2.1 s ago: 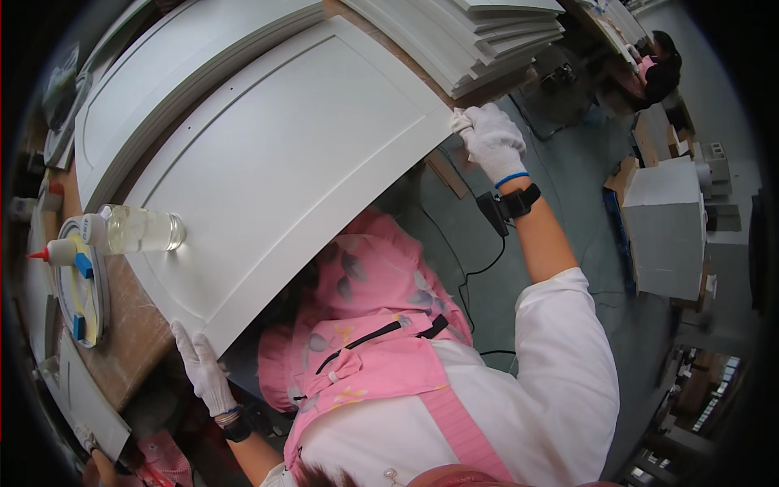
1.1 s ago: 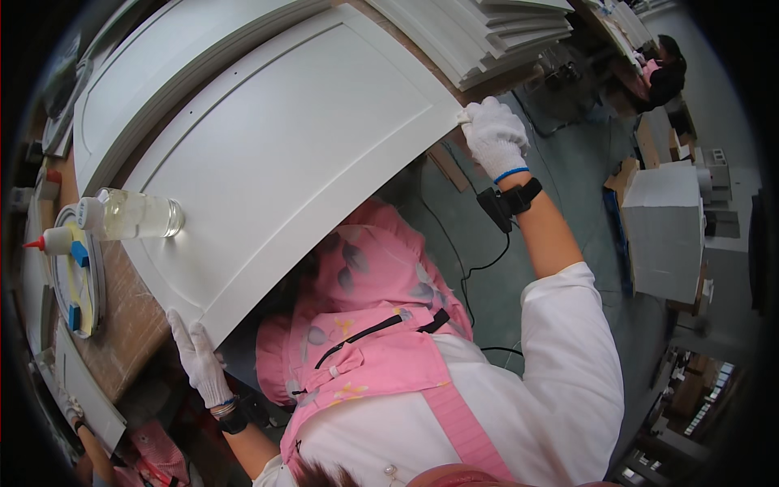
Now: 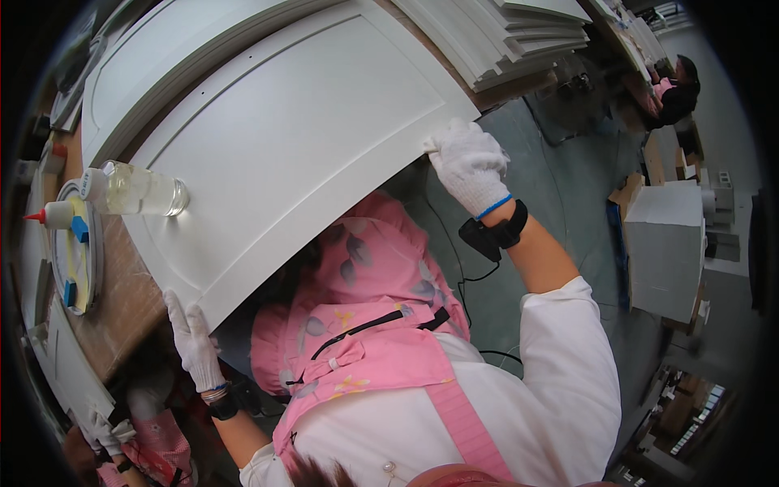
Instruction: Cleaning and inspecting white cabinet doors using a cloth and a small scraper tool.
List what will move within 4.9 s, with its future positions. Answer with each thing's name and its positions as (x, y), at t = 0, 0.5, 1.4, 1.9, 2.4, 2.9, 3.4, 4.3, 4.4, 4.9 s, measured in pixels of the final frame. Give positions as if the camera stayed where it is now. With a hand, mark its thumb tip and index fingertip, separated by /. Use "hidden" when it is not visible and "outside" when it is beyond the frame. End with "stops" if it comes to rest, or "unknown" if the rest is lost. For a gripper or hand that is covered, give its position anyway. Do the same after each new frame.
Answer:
white cabinet door: (290, 139) (264, 165) (231, 170) (231, 170) (222, 173) (228, 161) (226, 169) (230, 186) (215, 192) (218, 187)
cream wiping cloth: (431, 145) (485, 133) (233, 341) (276, 206) (297, 209) (296, 212) (307, 198) (345, 221) (315, 189) (274, 142)
left hand: (188, 307)/(168, 294) (188, 313)/(167, 299) (203, 337)/(214, 314) (219, 308)/(220, 291) (205, 299)/(212, 278) (200, 285)/(208, 262) (205, 290)/(208, 265) (211, 310)/(211, 277) (205, 311)/(206, 280) (216, 326)/(217, 295)
right hand: (435, 147)/(443, 142) (490, 130)/(486, 123) (238, 323)/(218, 319) (267, 159)/(249, 159) (324, 165)/(292, 176) (326, 190)/(285, 181) (342, 181)/(305, 170) (355, 172)/(324, 164) (338, 135)/(297, 123) (212, 105)/(206, 94)

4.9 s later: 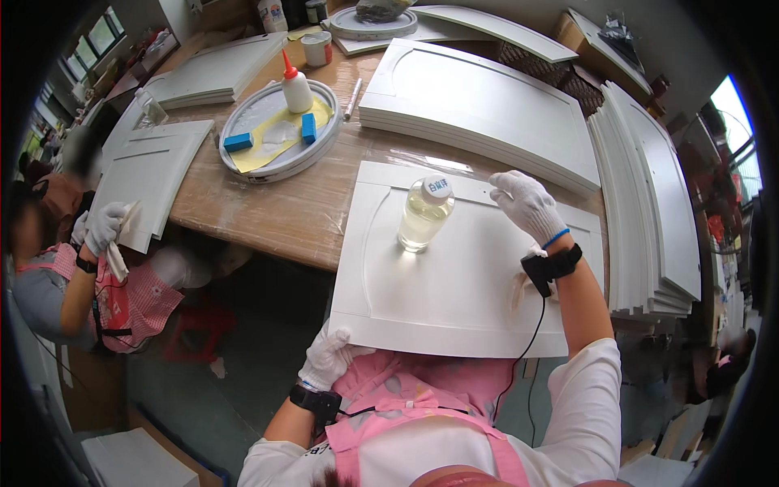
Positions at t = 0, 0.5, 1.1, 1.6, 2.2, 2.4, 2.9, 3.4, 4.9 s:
white cabinet door: (469, 262) (447, 272) (451, 271) (442, 260) (438, 255) (439, 254) (438, 252) (438, 249) (428, 252)
small metal scraper blade: hidden hidden hidden (467, 291) (370, 294) (367, 291) (358, 289) (361, 291) (417, 265)
left hand: (346, 331)/(360, 310) (360, 324)/(374, 302) (367, 325)/(379, 308) (347, 306)/(359, 284) (342, 312)/(355, 289) (343, 312)/(357, 290) unknown
right hand: (497, 203)/(495, 187) (464, 168)/(464, 160) (480, 160)/(482, 159) (481, 301)/(467, 279) (387, 300)/(370, 287) (385, 299)/(369, 286) (376, 298)/(363, 283) (379, 300)/(365, 285) (427, 281)/(414, 258)

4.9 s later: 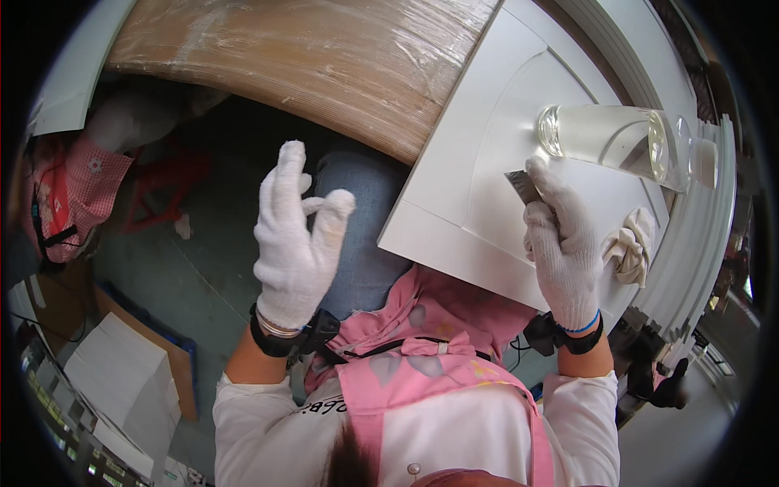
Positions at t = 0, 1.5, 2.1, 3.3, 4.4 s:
white cabinet door: (548, 177) (553, 202) (552, 198) (597, 251) (587, 231)
small metal scraper blade: (522, 186) hidden hidden (547, 296) (611, 337)
left hand: (357, 204)/(315, 148) (293, 222)/(375, 210) (287, 219)/(371, 207) (462, 330)/(489, 315) (481, 284)/(526, 266)
right hand: (527, 217)/(523, 174) (431, 254)/(400, 236) (441, 250)/(406, 239) (546, 314)/(544, 303) (602, 337)/(602, 334)

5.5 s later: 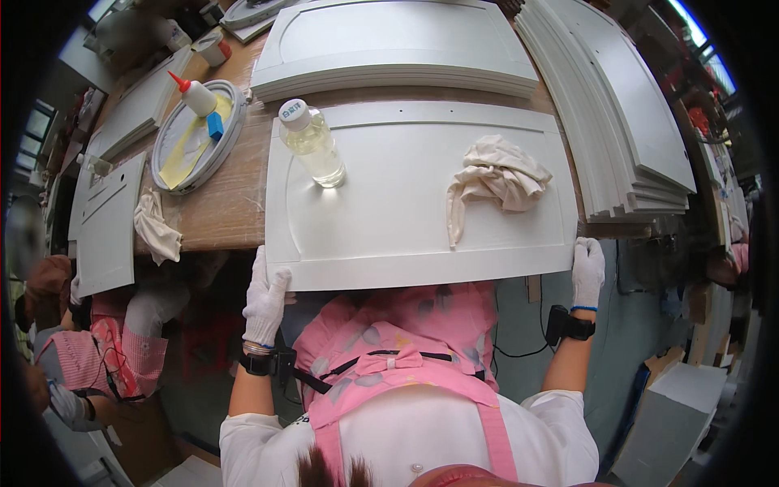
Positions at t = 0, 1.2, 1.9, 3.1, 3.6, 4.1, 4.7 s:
cream wiping cloth: (499, 178) (499, 178) (499, 178) (430, 221) (475, 151) stops
clear solvent bottle with white cap: (312, 146) (312, 146) (230, 151) (231, 270) (259, 293) (250, 244) (258, 153)
left hand: (283, 267)/(263, 246) (329, 193)/(282, 137) (272, 176)/(244, 144) (245, 302)/(211, 250) (246, 326)/(234, 270) (238, 280)/(225, 225) (236, 154)/(241, 131)
right hand: (579, 240)/(579, 243) (478, 174)/(475, 177) (434, 147)/(435, 116) (449, 202)/(423, 180) (489, 176)/(468, 153) stops

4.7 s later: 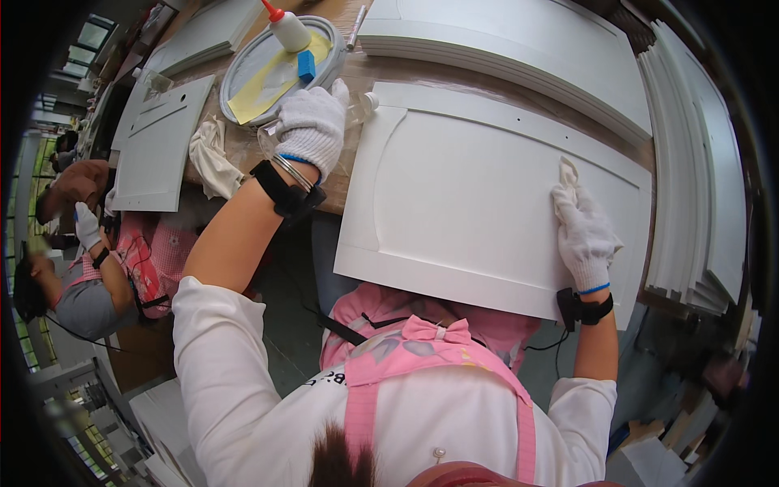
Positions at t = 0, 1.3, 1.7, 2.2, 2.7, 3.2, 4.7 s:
white cabinet door: (499, 201) (499, 201) (499, 201) (499, 201) (499, 201) (484, 215) (494, 219)
cream wiping cloth: (568, 183) (589, 271) (588, 269) (594, 268) (639, 234) (550, 135) (503, 107)
clear solvent bottle with white cap: (347, 114) (606, 148) (568, 128) (352, 36) (337, 47) (353, 44) (353, 44)
left hand: (322, 109)/(331, 84) (597, 137)/(611, 122) (535, 113)/(556, 92) (371, 61)/(339, 30) (354, 61)/(312, 39) (321, 256)/(335, 259) (337, 250)/(361, 256)
right hand: (569, 214)/(559, 187) (594, 297)/(598, 274) (594, 294)/(598, 276) (599, 297)/(597, 276) (644, 233)/(650, 224) (567, 135)/(574, 139) (507, 105)/(516, 105)

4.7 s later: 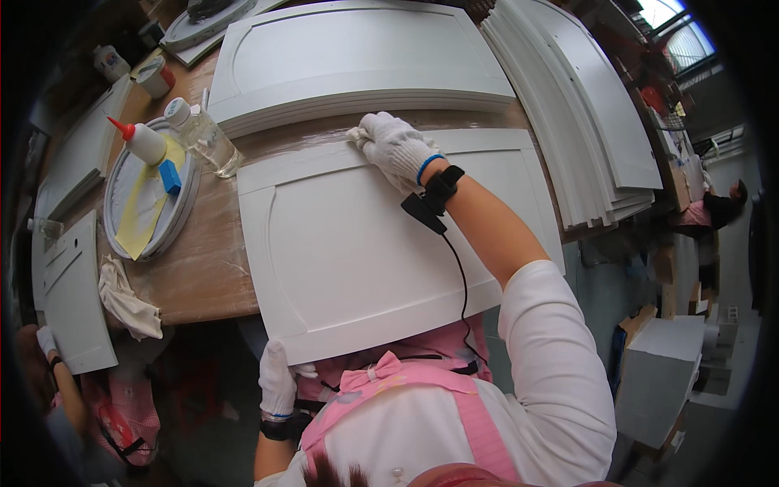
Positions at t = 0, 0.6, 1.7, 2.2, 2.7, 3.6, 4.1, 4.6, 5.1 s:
white cabinet door: (396, 241) (419, 229) (436, 230) (437, 223) (428, 213) (420, 199) (426, 198) (420, 201) (427, 209)
cream wiping cloth: (363, 136) (281, 161) (277, 189) (269, 194) (243, 180) (254, 265) (328, 300) (335, 299) (338, 290)
left hand: (270, 341)/(293, 335) (278, 340)/(305, 337) (337, 373)/(338, 347) (333, 372)/(338, 347) (329, 372)/(336, 352) (327, 366)/(323, 349) (326, 361)/(322, 343) (317, 352)/(320, 344) (313, 351)/(320, 350)
right hand: (366, 135)/(374, 129) (281, 162)/(283, 152) (278, 193)/(282, 187) (276, 204)/(280, 201) (252, 200)/(254, 196) (280, 280)/(274, 272) (304, 338)/(297, 334) (305, 344)/(299, 340) (291, 335)/(289, 331)

